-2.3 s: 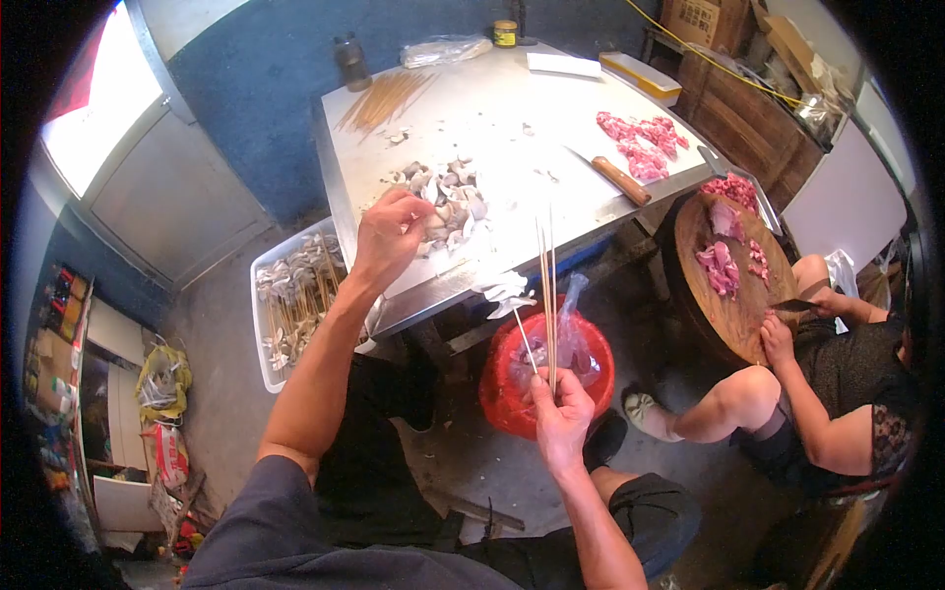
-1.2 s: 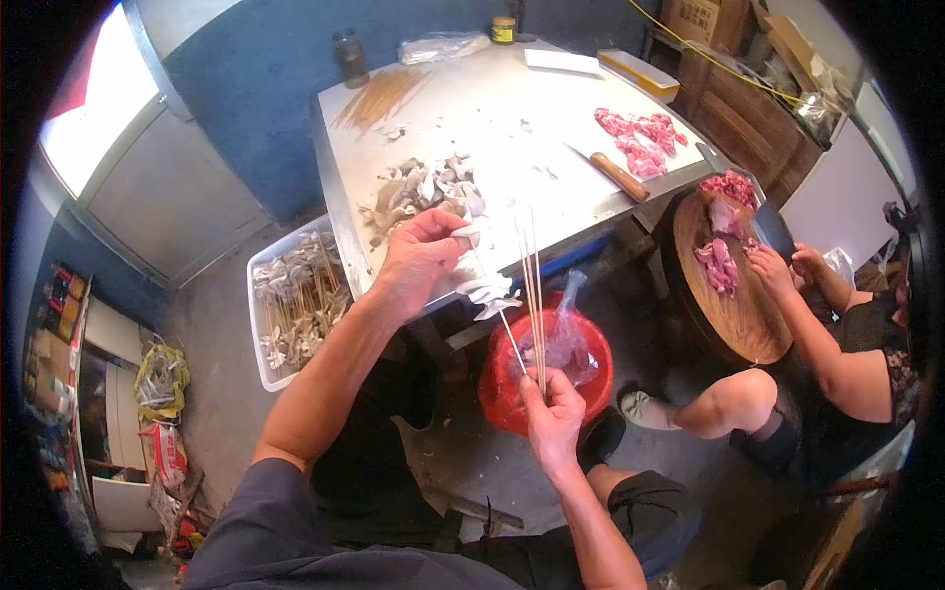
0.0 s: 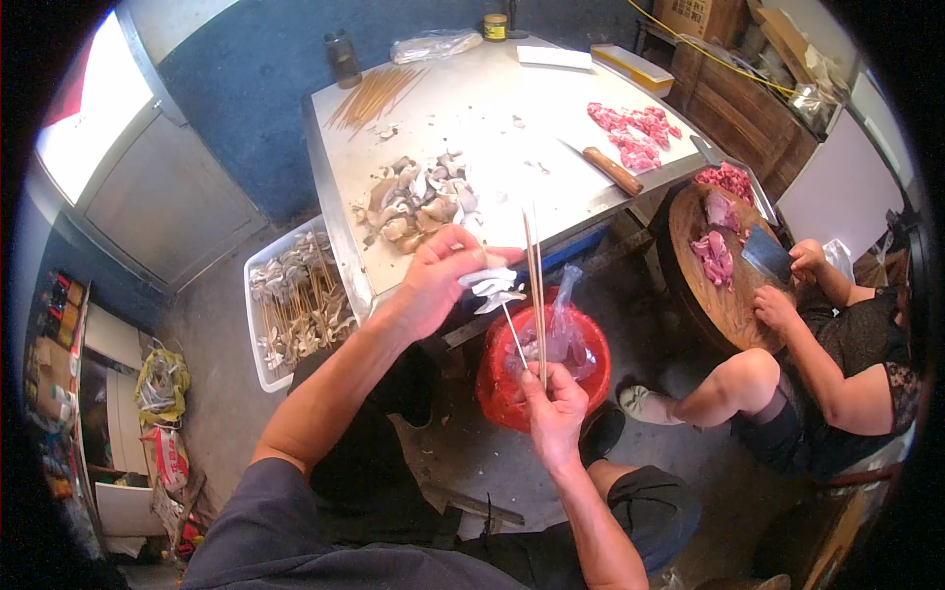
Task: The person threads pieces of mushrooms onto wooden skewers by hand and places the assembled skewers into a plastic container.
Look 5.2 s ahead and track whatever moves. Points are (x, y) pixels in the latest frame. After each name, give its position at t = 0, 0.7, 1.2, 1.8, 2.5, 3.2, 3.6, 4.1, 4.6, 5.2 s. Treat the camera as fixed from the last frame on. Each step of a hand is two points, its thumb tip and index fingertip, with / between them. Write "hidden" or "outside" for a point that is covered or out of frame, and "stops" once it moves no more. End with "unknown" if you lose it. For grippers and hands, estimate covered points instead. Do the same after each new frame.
wooden skewer with mushroom pieces: (501, 298) (503, 297) (497, 298) (489, 298) (495, 300) (522, 323) (501, 321) (473, 316) (473, 315) (480, 311)
bunch of bare wooden skewers: (536, 299) (543, 296) (537, 296) (527, 300) (531, 302) (557, 262) (534, 267) (504, 266) (501, 266) (510, 263)
pale mushroom piece: (493, 261) (497, 270) (491, 271) (479, 275) hidden hidden hidden hidden hidden hidden
white mushroom piece: hidden hidden (432, 204) (463, 223) (473, 240) (525, 293) (495, 302) (465, 297) (465, 295) hidden
grey mushroom piece: hidden hidden hidden hidden hidden hidden hidden (431, 231) (453, 244) (469, 287)
left hand: (480, 249)/(476, 247) (425, 217)/(433, 210) (420, 201)/(427, 199) (449, 222)/(456, 214) (469, 249)/(473, 245) (511, 294)/(515, 285) (390, 230)/(391, 219) (415, 224)/(420, 222) (436, 242)/(446, 234) (404, 233)/(412, 225)
right hand: (526, 374)/(524, 372) (528, 371)/(526, 371) (525, 371)/(521, 371) (518, 376)/(518, 374) (525, 377)/(523, 375) (530, 346)/(524, 342) (513, 349)/(507, 352) (488, 341)/(484, 345) (487, 340)/(484, 349) (495, 339)/(491, 345)

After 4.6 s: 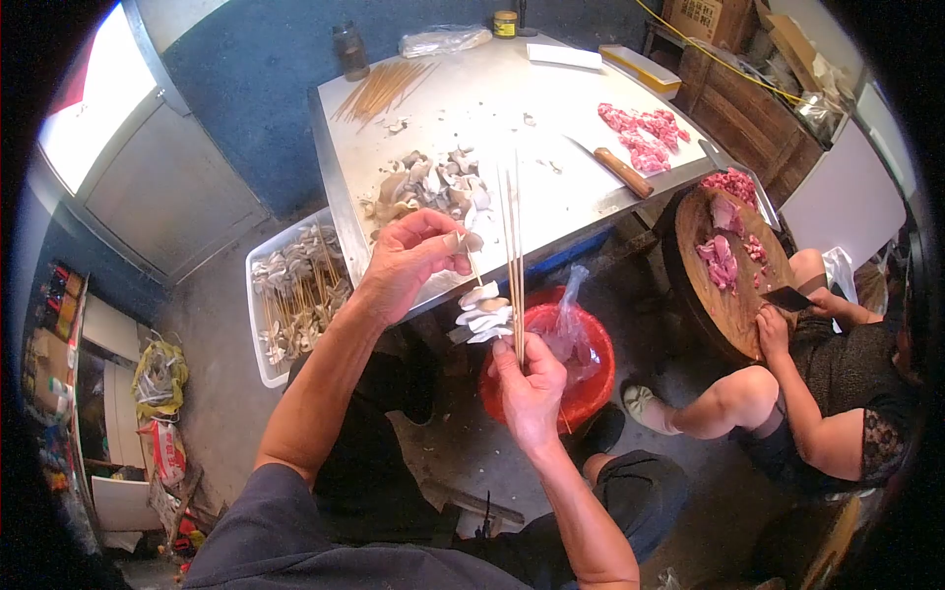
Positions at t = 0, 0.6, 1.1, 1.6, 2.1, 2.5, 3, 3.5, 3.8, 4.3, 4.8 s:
bunch of bare wooden skewers: (515, 265) (524, 263) (519, 268) (510, 270) (517, 271) (525, 269) (521, 269) (520, 271) (525, 271) (530, 269) (538, 265)
grey mushroom piece: (468, 242) (482, 286) (478, 292) hidden hidden hidden hidden hidden hidden hidden hidden
small white mushroom piece: hidden hidden hidden hidden hidden hidden hidden (469, 244) (485, 252) (488, 255) (497, 280)
left hand: (451, 240)/(461, 232) (416, 230)/(425, 221) (419, 246)/(418, 239) (460, 250)/(459, 245) (475, 261)/(469, 251) (437, 235)/(444, 226) (427, 212)/(434, 204) (471, 250)/(469, 239) (477, 249)/(478, 240) (472, 243)/(476, 242) (398, 210)/(402, 202)

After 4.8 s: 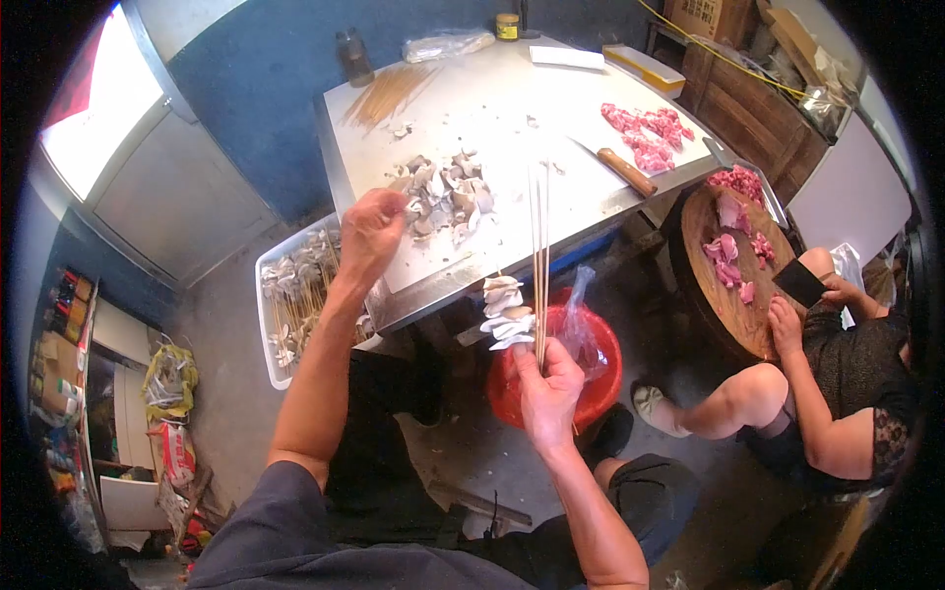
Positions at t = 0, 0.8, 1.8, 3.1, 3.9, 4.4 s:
white mushroom piece: hidden (452, 238) (503, 279) (501, 282) hidden hidden
broad mushroom piece: hidden hidden hidden (396, 177) (479, 249) (486, 278)
left hand: (402, 213)/(406, 206) (454, 239)/(450, 235) (493, 281)/(484, 278) (394, 184)/(388, 182) (460, 236)/(474, 236) (473, 274)/(475, 270)

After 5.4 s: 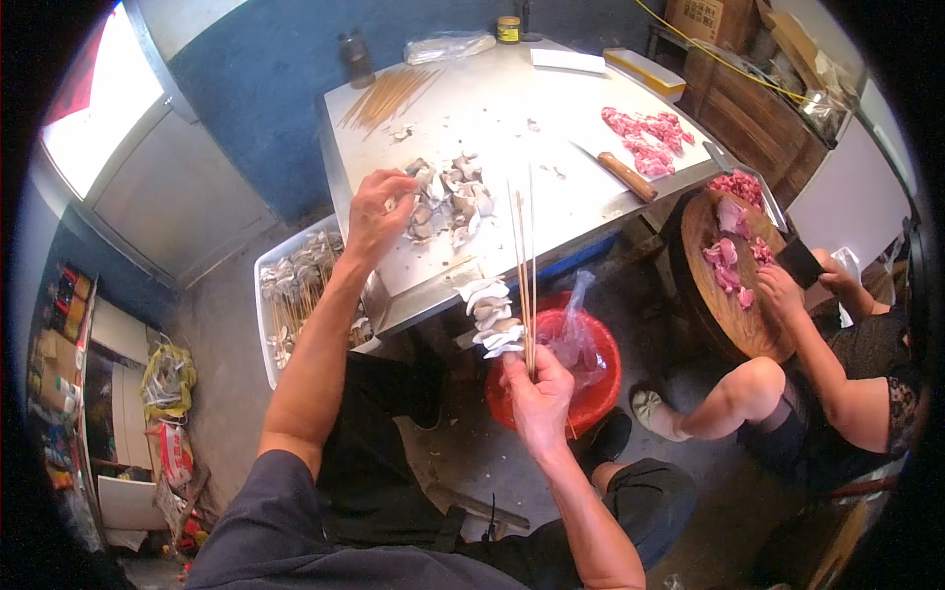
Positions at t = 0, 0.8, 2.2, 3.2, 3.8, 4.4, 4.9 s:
wooden skewer with mushroom pieces: (493, 317) (503, 317) (497, 318) (514, 318) (524, 330) (506, 285) (512, 285)
bunch of bare wooden skewers: (527, 276) (538, 278) (533, 286) (551, 289) (564, 295) (571, 269) (531, 275)
pale mushroom piece: hidden (439, 172) (474, 261) (511, 277) hidden hidden hidden
left hand: (406, 195)/(415, 181) (442, 181)/(438, 168) (477, 241)/(485, 230) (506, 273)/(507, 250) (527, 302)/(526, 284) (491, 238)/(491, 215) (513, 262)/(520, 255)
right hand: (509, 352)/(505, 359) (519, 354)/(514, 360) (514, 351)/(511, 361) (529, 353)/(525, 359) (531, 364)/(528, 374) (548, 346)/(531, 353) (542, 352)/(536, 346)

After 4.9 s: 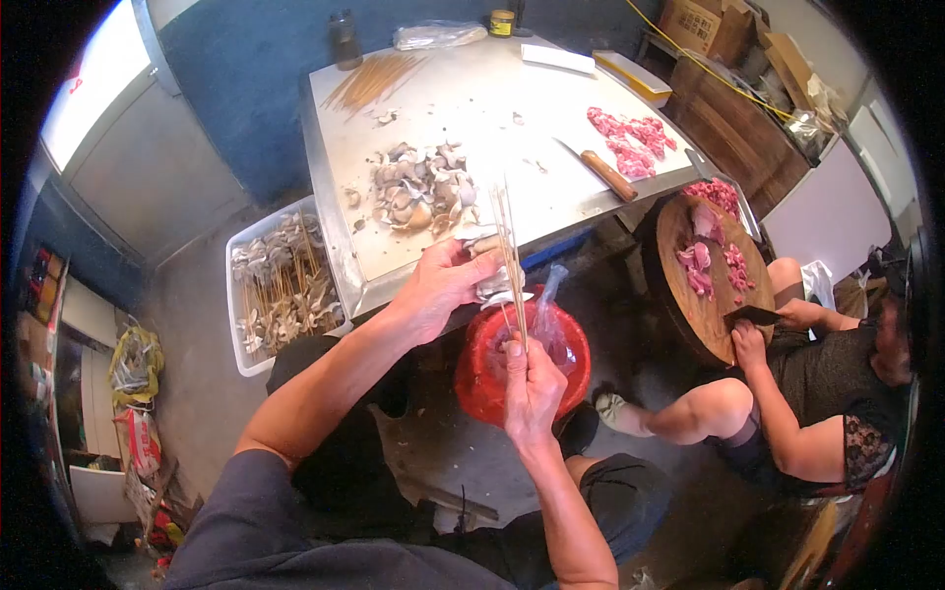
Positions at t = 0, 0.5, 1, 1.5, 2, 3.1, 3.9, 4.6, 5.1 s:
wooden skewer with mushroom pieces: (493, 274) (404, 205) (401, 201) (400, 204) (400, 204) (408, 206) (448, 228) (461, 238) (472, 261)
bunch of bare wooden skewers: (512, 265) (521, 286) (484, 309) (494, 292) (497, 288) (504, 287) (524, 296) (533, 293) (533, 304)
single wooden skewer: hidden hidden (457, 289) (456, 301) (461, 299) (467, 300) (482, 308) (485, 310) (488, 318)
left hand: (496, 251)/(502, 246) (395, 181)/(400, 169) (394, 183)/(400, 174) (392, 181)/(396, 174) (389, 179)/(394, 172) (395, 180)/(400, 170) (452, 216)/(462, 196) (429, 190)/(451, 188) (451, 217)/(456, 223)
right hand: (521, 342)/(513, 337) (529, 347)/(518, 355) (498, 362)/(495, 356) (495, 367)/(502, 372) (503, 358)/(501, 364) (505, 358)/(500, 367) (507, 364)/(505, 372) (510, 362)/(508, 365) (505, 373)/(506, 367)

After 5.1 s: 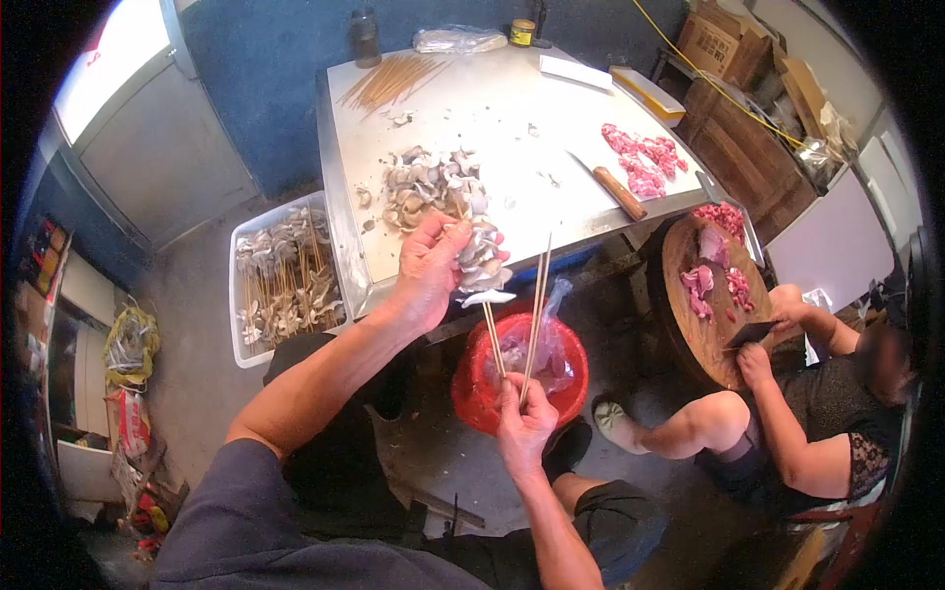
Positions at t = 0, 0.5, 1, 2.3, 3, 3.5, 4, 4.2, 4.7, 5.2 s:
wooden skewer with mushroom pieces: (480, 270) (490, 283) (516, 323) (298, 149) (314, 300) (312, 290) hidden hidden hidden hidden
bunch of bare wooden skewers: (537, 317) (549, 316) (568, 304) (526, 290) (510, 294) (505, 295) (475, 334) (463, 314) (532, 303) (528, 305)
single wooden skewer: (492, 327) (496, 337) (521, 313) hidden hidden hidden hidden hidden hidden hidden
left hand: (463, 225)/(468, 232) (481, 245)/(487, 251) (511, 285)/(515, 291) (294, 125)/(299, 121) (308, 317)/(323, 316) (325, 309)/(319, 294) (456, 344)/(465, 333) (492, 324)/(499, 333) (465, 193)/(472, 192) (440, 173)/(449, 170)
right hand: (505, 384)/(505, 377) (504, 382)/(498, 379) (517, 361)/(508, 360) (497, 362)/(480, 367) (490, 357)/(474, 360) (486, 361)/(473, 357) (470, 381)/(448, 386) (475, 386)/(457, 391) (528, 367)/(530, 363) (525, 368)/(529, 380)

